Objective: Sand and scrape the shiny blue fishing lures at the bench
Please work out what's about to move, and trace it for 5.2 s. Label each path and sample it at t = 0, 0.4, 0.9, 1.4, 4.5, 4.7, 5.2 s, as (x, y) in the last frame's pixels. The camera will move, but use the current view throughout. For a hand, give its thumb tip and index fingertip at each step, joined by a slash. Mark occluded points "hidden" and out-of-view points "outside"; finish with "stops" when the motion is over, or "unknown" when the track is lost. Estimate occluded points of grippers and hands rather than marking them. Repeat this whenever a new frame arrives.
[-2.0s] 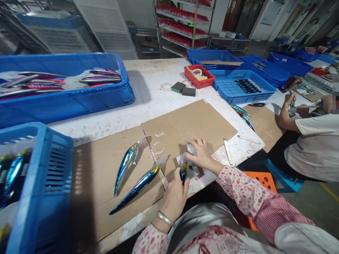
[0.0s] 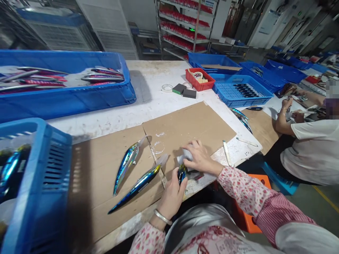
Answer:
shiny blue fishing lure: (139, 186) (139, 186) (139, 186) (139, 186) (139, 186) (143, 184) (167, 178)
worn gray sanding sponge: (188, 155) (190, 143) (188, 152) (189, 155) (200, 143) (200, 142) (200, 139)
left hand: (185, 176)/(181, 167) (184, 177)/(182, 168) (184, 177)/(181, 168) (184, 177)/(181, 168) outside (127, 203)/(129, 190) (171, 178)/(169, 173)
right hand: (185, 156)/(182, 144) (186, 148)/(186, 136) (185, 154)/(182, 142) (184, 156)/(183, 144) (195, 143)/(197, 136) (195, 143)/(197, 134) (196, 139)/(198, 130)

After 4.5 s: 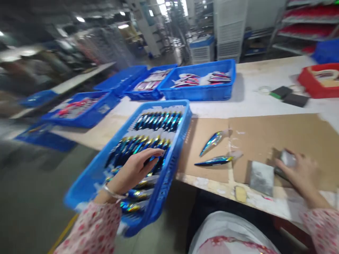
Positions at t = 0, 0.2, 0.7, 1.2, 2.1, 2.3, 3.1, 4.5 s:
shiny blue fishing lure: (217, 161) (219, 159) (236, 169) (250, 183) (252, 183) (253, 183) (252, 184) (238, 170)
worn gray sanding sponge: (286, 162) (286, 160) (289, 157) (274, 167) (279, 158) (273, 165) (269, 169) (286, 157)
left hand: (160, 159)/(167, 154) (209, 163)/(211, 156) (240, 171)/(238, 166) (254, 186)/(251, 175) (257, 186)/(253, 175) (256, 186)/(252, 174) (256, 185)/(253, 175) (245, 176)/(245, 169)
right hand: (278, 158)/(284, 152) (278, 157)/(285, 149) (282, 154)/(290, 146) (265, 166)/(272, 154) (268, 164)/(272, 152) (267, 165)/(270, 153) (265, 166)/(266, 152) (279, 159)/(286, 146)

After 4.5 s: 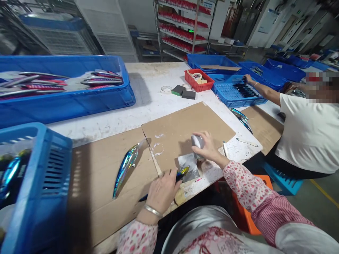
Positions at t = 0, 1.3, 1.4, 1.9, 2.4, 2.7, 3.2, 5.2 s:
shiny blue fishing lure: (171, 179) (171, 180) (171, 179) (171, 180) (169, 181) (182, 179) (187, 182) hidden
worn gray sanding sponge: (197, 143) (194, 150) (180, 151) (182, 151) (190, 142) (197, 143) (198, 145) (183, 146)
left hand: (178, 180)/(177, 172) (173, 180)/(172, 177) (173, 179)/(172, 177) (173, 180)/(172, 177) (173, 179)/(173, 169) (182, 184)/(182, 169) (191, 183)/(188, 167) unknown
right hand: (194, 147)/(194, 134) (183, 156)/(182, 143) (179, 157)/(178, 143) (180, 157)/(179, 143) (182, 147)/(183, 133) (192, 145)/(193, 133) (193, 150)/(195, 139) (177, 152)/(180, 137)

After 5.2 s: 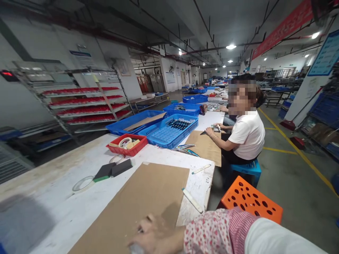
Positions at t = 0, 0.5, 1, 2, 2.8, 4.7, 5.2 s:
worn gray sanding sponge: (137, 249) (145, 231) (148, 238) (155, 206) outside outside outside
right hand: outside/(127, 242) outside/(135, 230) (145, 251)/(137, 234) (150, 214)/(148, 198) outside/(126, 243) outside/(110, 247) outside/(112, 246)

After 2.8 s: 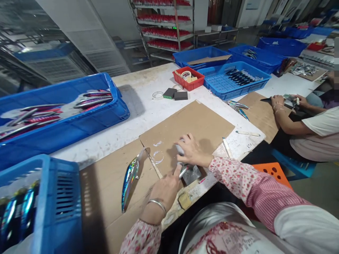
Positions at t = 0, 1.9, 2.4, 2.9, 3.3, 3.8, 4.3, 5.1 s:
shiny blue fishing lure: (179, 176) hidden hidden hidden (184, 182) (186, 180) (189, 174) (187, 177)
worn gray sanding sponge: (180, 150) (176, 147) (177, 147) (180, 149) (186, 151) (186, 151) (194, 142) (200, 138)
right hand: (182, 154)/(178, 142) (170, 153)/(171, 138) (170, 154)/(172, 138) (176, 155)/(174, 140) (182, 151)/(181, 139) (182, 155)/(181, 141) (189, 147)/(190, 135) (196, 140)/(198, 128)

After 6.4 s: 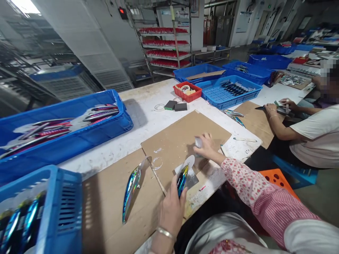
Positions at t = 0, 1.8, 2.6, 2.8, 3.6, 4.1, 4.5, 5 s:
shiny blue fishing lure: (181, 183) outside hidden hidden hidden hidden hidden hidden
shiny blue fishing lure: (132, 190) (132, 190) (132, 190) (132, 190) (149, 187) (181, 190) (184, 189) (175, 191)
worn gray sanding sponge: (199, 144) hidden hidden (202, 153) (198, 154) (197, 153) (193, 153) (204, 151)
left hand: (183, 187)/(178, 174) outside unknown

